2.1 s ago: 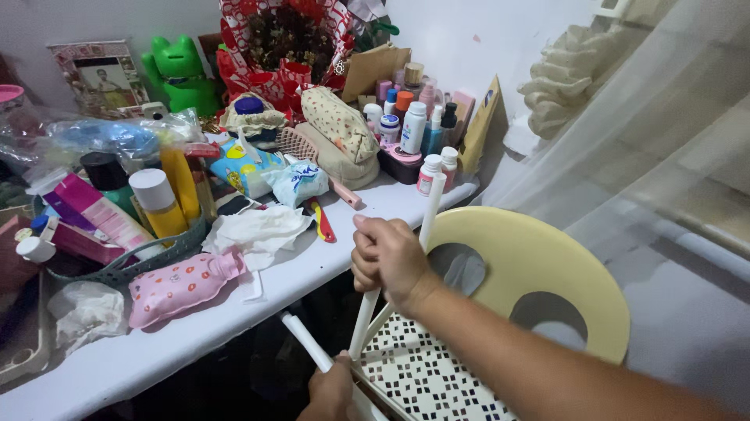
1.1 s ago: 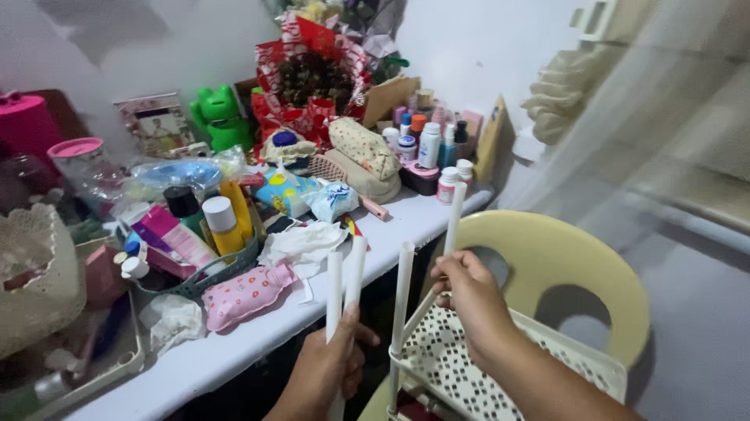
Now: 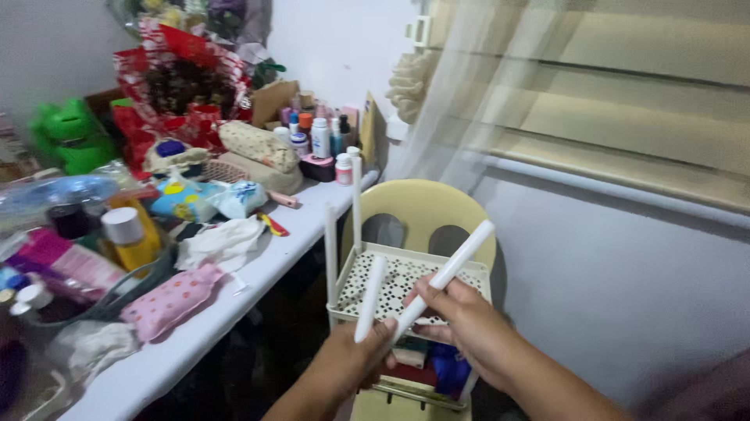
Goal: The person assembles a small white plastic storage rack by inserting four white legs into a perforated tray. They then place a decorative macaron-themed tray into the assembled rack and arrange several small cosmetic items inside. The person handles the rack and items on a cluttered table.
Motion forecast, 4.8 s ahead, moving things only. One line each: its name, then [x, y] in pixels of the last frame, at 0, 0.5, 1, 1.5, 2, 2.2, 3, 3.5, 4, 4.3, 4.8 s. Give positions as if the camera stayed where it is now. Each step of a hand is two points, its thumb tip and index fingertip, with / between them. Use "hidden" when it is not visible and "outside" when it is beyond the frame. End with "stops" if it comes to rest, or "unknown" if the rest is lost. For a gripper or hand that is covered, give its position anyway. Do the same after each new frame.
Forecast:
white plastic storage rack: [408, 298] [421, 296] [406, 292] [405, 304] [408, 305] [405, 301] [410, 298] [424, 295] [420, 293] [418, 297] [436, 291]
white plastic rack leg: [443, 278] [534, 212] [532, 216] [524, 221] [518, 225] [518, 224] [522, 225] [547, 210] [538, 213] stops
white plastic rack leg: [368, 310] [437, 273] [473, 277] [473, 304] [469, 306] [466, 305] [470, 305] [489, 303] [487, 305] [484, 308] [487, 299]
left hand: [390, 319]/[392, 354] [458, 256]/[456, 264] [483, 288]/[476, 291] [495, 330]/[480, 319] [491, 328]/[475, 323] [483, 329]/[471, 323] [484, 326]/[472, 321] [486, 317]/[485, 316] [482, 322]/[480, 317] [485, 327]/[479, 321] [490, 309]/[483, 308]
right hand: [424, 282]/[411, 298] [512, 226]/[507, 227] [513, 235]/[510, 234] [513, 244]/[505, 243] [506, 246]/[499, 246] [505, 248]/[500, 248] [509, 250]/[505, 252] [509, 168]/[527, 187] [514, 169]/[523, 190] [511, 173]/[527, 188] [514, 172]/[520, 198]

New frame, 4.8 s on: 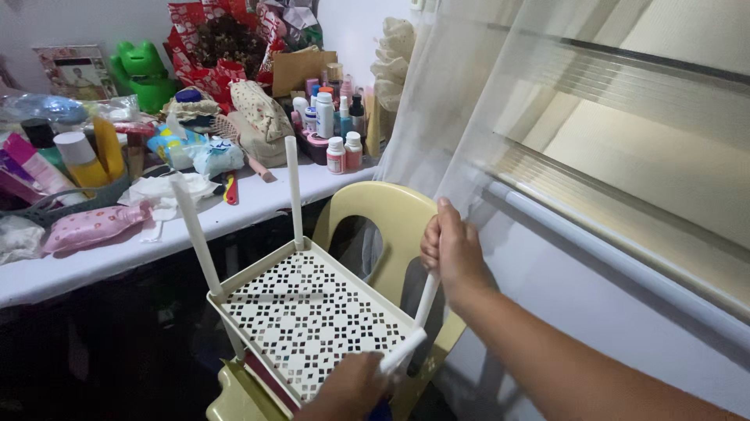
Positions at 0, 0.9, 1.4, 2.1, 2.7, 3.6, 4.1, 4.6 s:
white plastic storage rack: [312, 322] [270, 370] [270, 370] [275, 352] [285, 343] [296, 343] [296, 331] [301, 331]
white plastic rack leg: [434, 275] [407, 312] stops
white plastic rack leg: [393, 360] [338, 352] [365, 366] [338, 396] [353, 395] [352, 387] [330, 396] [335, 401]
left hand: [386, 374]/[384, 369] [372, 352]/[375, 342] [296, 397]/[290, 416] [321, 413]/[342, 420] [333, 412]/[351, 410] outside [329, 420]/[339, 413] [319, 408]/[326, 404]
right hand: [443, 201]/[440, 241] [332, 318]/[331, 318] [367, 292]/[378, 311] [304, 356]/[338, 394] [337, 328]/[342, 379] [310, 401]/[321, 417] [292, 343]/[326, 387] [302, 346]/[319, 381]

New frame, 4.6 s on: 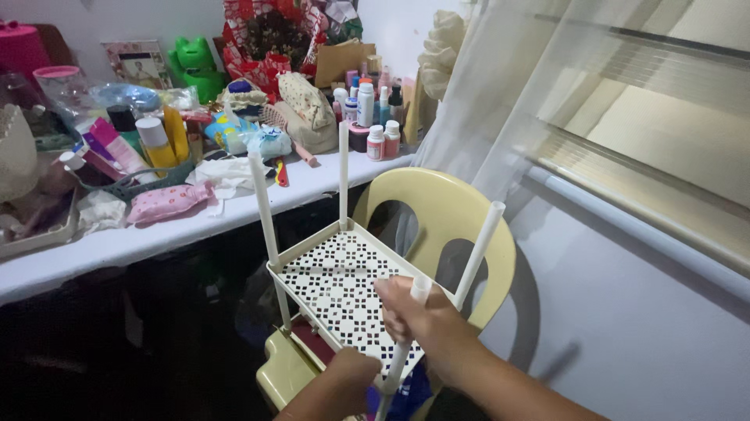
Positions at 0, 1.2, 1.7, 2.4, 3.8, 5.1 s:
white plastic storage rack: [352, 298] [358, 289] [367, 292] [363, 286] [363, 286] hidden
white plastic rack leg: [403, 339] [410, 325] [410, 325] [410, 325] hidden hidden
cream lace-edged basket with macaron print: [16, 154] [16, 154] [16, 154] [16, 154] [16, 154] outside
left hand: [371, 365]/[376, 363] [414, 355]/[416, 353] [419, 287]/[415, 340] [388, 272]/[424, 318] outside outside
right hand: [381, 286]/[395, 316] [486, 193]/[483, 211] [466, 231]/[469, 256] [479, 234]/[504, 225] outside outside

